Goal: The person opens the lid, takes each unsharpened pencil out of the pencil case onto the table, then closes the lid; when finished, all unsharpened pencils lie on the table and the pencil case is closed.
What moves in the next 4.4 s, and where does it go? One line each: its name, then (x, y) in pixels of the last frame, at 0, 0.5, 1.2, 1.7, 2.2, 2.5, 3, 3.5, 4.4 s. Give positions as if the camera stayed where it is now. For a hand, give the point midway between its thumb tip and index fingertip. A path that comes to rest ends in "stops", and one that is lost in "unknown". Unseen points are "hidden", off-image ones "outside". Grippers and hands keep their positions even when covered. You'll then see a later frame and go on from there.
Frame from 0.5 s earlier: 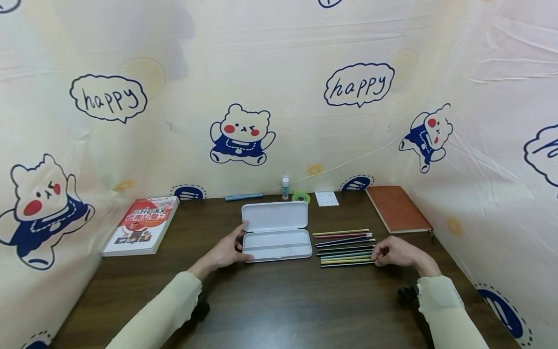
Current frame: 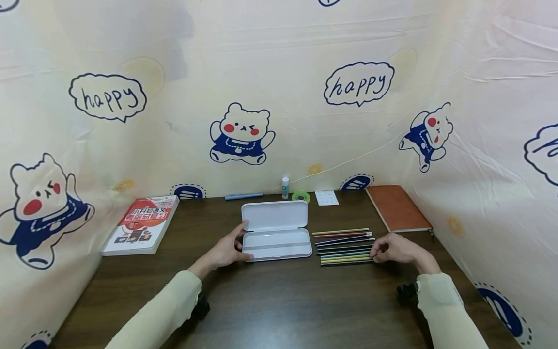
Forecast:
white hinged pencil case: (276, 231) (276, 231) (276, 231) (276, 231) (276, 232) (276, 233) (276, 241) stops
right hand: (364, 259) (341, 231) (309, 215) (299, 212) (298, 214) (300, 214) (301, 223) (295, 237) (294, 239)

